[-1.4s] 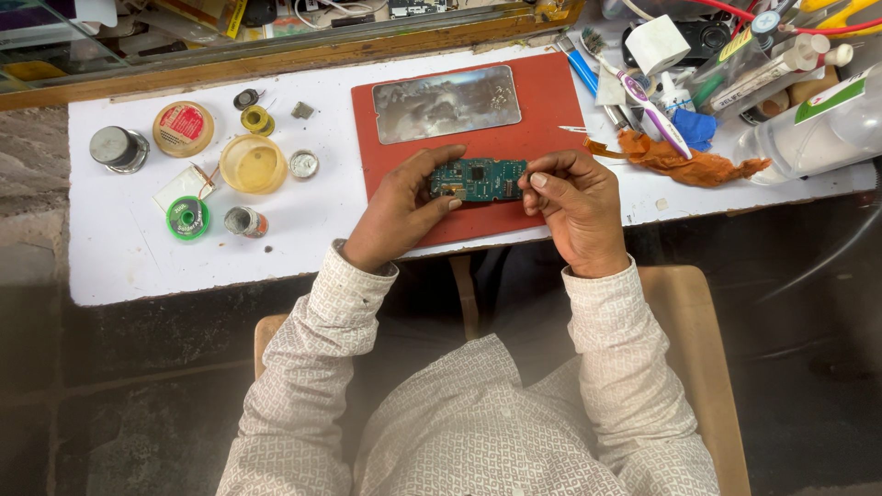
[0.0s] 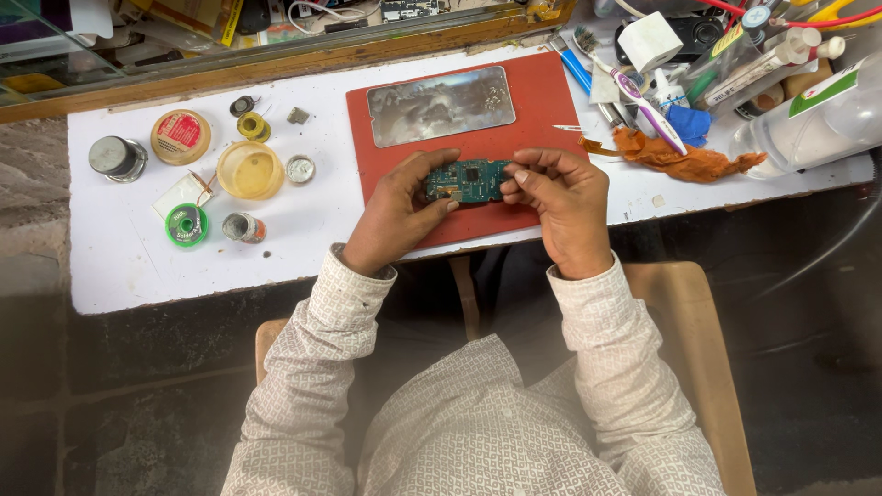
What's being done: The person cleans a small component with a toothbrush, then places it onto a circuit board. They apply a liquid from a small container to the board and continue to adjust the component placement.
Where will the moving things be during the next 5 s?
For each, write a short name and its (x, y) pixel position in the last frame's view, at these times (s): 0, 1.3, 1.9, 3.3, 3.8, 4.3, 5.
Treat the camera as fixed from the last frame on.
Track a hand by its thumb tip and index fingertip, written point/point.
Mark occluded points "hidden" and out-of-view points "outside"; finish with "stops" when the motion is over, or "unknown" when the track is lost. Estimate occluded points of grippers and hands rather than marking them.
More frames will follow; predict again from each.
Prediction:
green phone circuit board: (469, 182) (474, 192) (524, 120) stops
left hand: (454, 207)/(457, 154) (458, 206)/(446, 159) (473, 185)/(466, 143) (476, 181)/(469, 139) (476, 182)/(469, 139) (477, 182)/(470, 141) (475, 166)/(468, 126)
right hand: (520, 170)/(518, 155) (499, 245)/(501, 232) (571, 123)/(570, 105) (575, 121)/(582, 100) (577, 123)/(585, 101) (581, 125)/(588, 102) (574, 110)/(583, 86)

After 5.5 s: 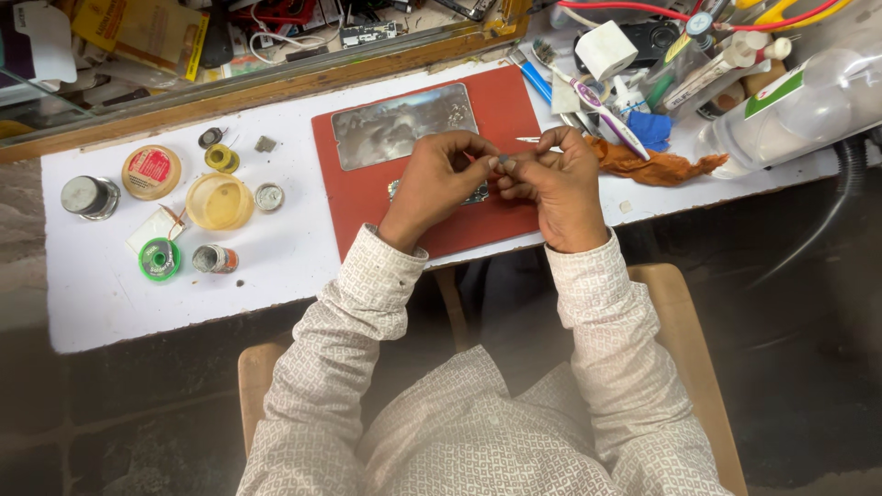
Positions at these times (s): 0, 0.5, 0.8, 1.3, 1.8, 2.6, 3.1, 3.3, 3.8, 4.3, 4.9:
left hand: (505, 149)/(508, 145) (503, 161)/(513, 136) (503, 161)/(503, 146) (498, 167)/(497, 153) stops

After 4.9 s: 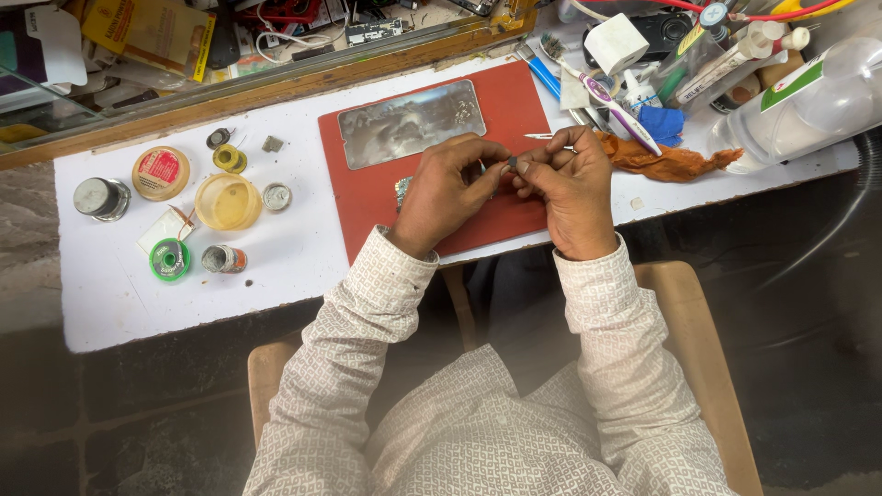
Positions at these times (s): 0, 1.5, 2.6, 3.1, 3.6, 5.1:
small black electronic component: (513, 163) (488, 99) (479, 96) (478, 104) (491, 117) (494, 112)
left hand: (502, 167)/(504, 157) (472, 96)/(472, 85) (463, 86)/(464, 82) (465, 99)/(468, 83) (473, 120)/(478, 99) (482, 117)/(482, 98)
right hand: (524, 157)/(552, 143) (506, 100)/(527, 80) (496, 104)/(490, 90) (496, 110)/(492, 98) (506, 122)/(503, 104) (505, 118)/(507, 92)

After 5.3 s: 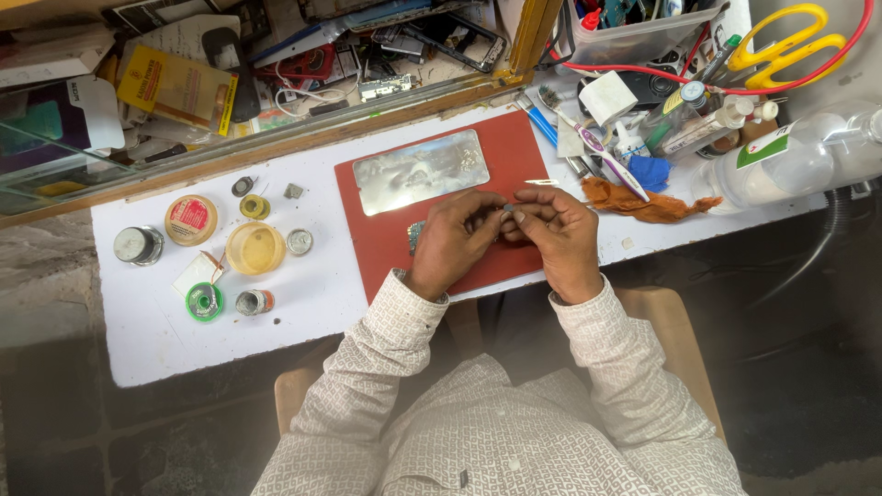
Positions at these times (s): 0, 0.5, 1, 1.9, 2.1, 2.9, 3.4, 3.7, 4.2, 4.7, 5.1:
small black electronic component: (510, 211) (510, 211) (510, 212) (504, 215) (503, 218) (502, 215) (499, 217) (499, 218) (498, 218) (498, 218) (499, 226)
left hand: (502, 216)/(499, 202) (503, 216)/(503, 205) (503, 214)/(504, 205) (497, 217)/(497, 219) (497, 218)/(498, 222) (499, 215)/(496, 220) (496, 216)/(497, 219) (494, 217)/(497, 220) (494, 218)/(496, 223) stops
right hand: (518, 213)/(519, 194) (519, 215)/(517, 206) (519, 214)/(518, 205) (519, 219)/(508, 211) (520, 223)/(508, 213) (519, 225)/(505, 212) (518, 223)/(504, 213) (517, 226)/(504, 215) (517, 226)/(503, 215) (513, 226)/(504, 213) (509, 231)/(504, 215)

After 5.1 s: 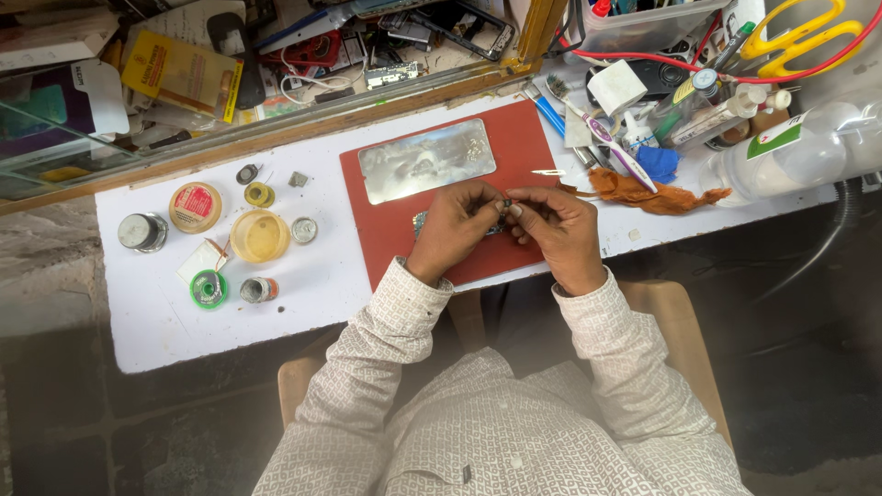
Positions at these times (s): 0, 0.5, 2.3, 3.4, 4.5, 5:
green phone circuit board: (420, 223) (420, 223) (420, 223) (471, 233) stops
small black electronic component: (506, 205) (509, 206) (524, 208) (521, 212) stops
left hand: (501, 206)/(506, 207) (505, 207)/(510, 208) (454, 477)/(432, 455) (447, 258)/(430, 226) stops
right hand: (515, 210)/(511, 195) (517, 209)/(515, 197) (531, 215)/(530, 202) (528, 219)/(527, 206) stops

